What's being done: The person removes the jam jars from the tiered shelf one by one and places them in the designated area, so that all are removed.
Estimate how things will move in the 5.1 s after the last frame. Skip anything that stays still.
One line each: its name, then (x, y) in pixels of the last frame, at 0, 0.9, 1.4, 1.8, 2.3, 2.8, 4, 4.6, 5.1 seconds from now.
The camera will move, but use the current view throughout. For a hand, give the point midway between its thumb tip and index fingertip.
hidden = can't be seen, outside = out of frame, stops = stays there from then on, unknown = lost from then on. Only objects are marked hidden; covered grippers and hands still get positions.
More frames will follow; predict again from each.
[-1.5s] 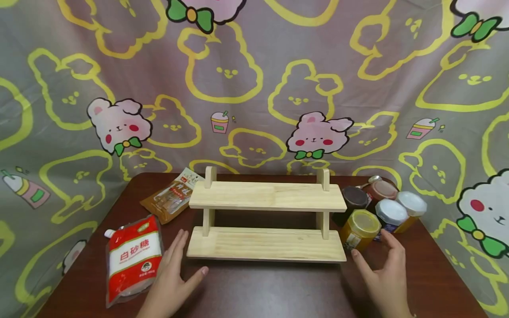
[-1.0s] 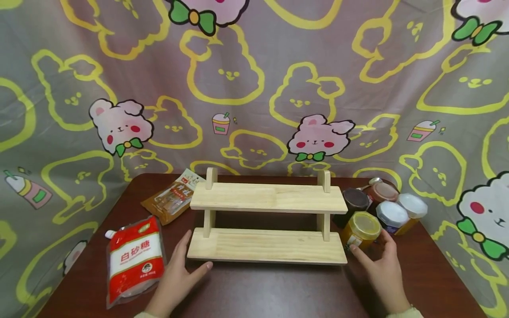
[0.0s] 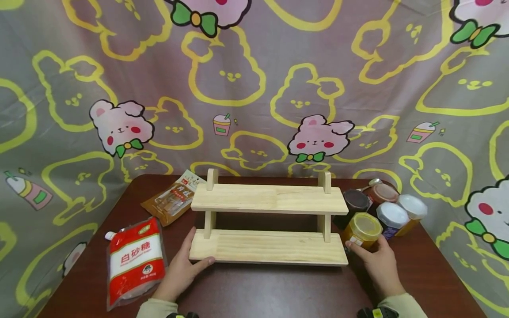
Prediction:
yellow jam jar with yellow lid: (363, 232) (369, 229) (373, 224) (374, 219) (375, 210) (363, 202) (342, 190) (332, 189) (319, 187)
right hand: (356, 237) (363, 232) (368, 224) (369, 217) (369, 208) (359, 200) (338, 190) (327, 189) (315, 188)

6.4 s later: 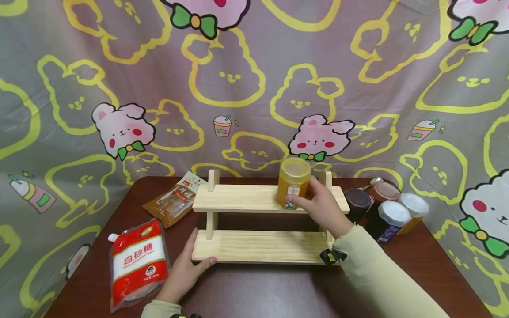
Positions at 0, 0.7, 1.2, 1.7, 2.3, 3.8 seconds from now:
yellow jam jar with yellow lid: (293, 183) (283, 183) (279, 183) stops
right hand: (289, 187) (279, 187) (276, 187) (282, 190) (303, 198) (377, 202)

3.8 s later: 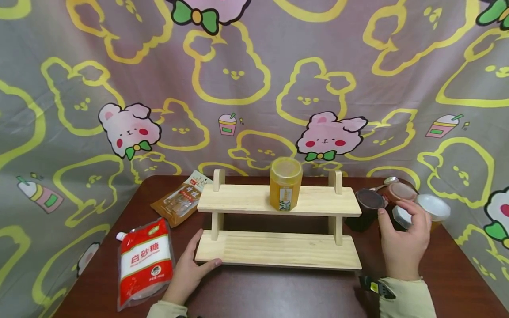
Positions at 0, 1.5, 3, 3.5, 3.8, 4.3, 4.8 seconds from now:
dark jam jar with white lid: (403, 218) (404, 224) (419, 207) (410, 202) (401, 202) (390, 200) (369, 197)
right hand: (391, 205) (404, 226) (412, 209) (403, 203) (392, 202) (381, 201) (362, 201)

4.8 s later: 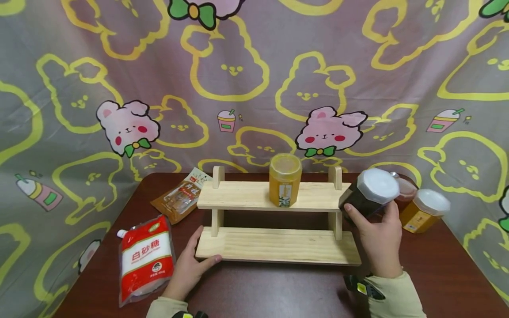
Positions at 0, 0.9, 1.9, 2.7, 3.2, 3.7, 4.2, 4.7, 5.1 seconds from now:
dark jam jar with white lid: (369, 194) (346, 185) (323, 182) (317, 180) stops
right hand: (362, 198) (340, 193) (323, 196) (320, 190) (319, 192) (325, 193) (357, 188) (371, 189) (371, 189)

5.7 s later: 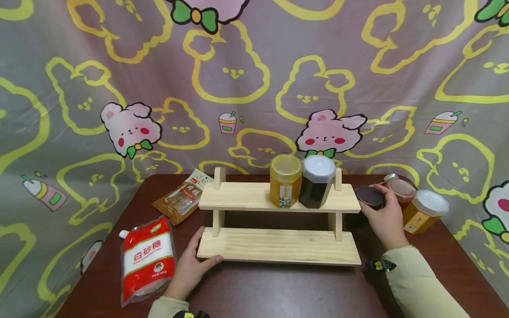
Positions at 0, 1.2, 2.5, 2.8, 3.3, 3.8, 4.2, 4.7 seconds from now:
dark jam jar with dark purple lid: (367, 205) (376, 202) (378, 191) (370, 192) (358, 190) (352, 189) (348, 187) (345, 187)
right hand: (369, 193) (381, 187) (382, 174) (370, 176) (357, 173) (351, 172) (345, 171) (341, 171)

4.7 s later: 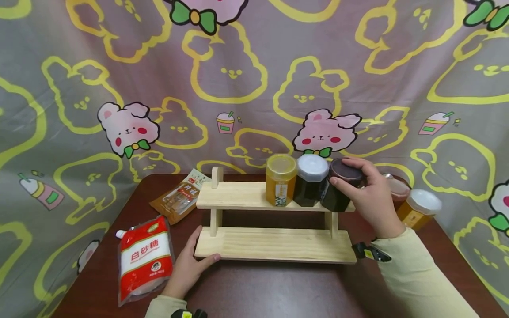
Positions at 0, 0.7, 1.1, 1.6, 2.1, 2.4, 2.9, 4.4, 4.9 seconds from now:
yellow jam jar with yellow lid: (281, 180) (271, 180) stops
dark jam jar with white lid: (309, 180) (300, 180) stops
dark jam jar with dark purple lid: (340, 185) (331, 184) (328, 183) stops
right hand: (337, 170) (326, 170) (322, 169) (323, 167) (322, 167) (323, 168) (353, 167) (418, 188) (421, 195)

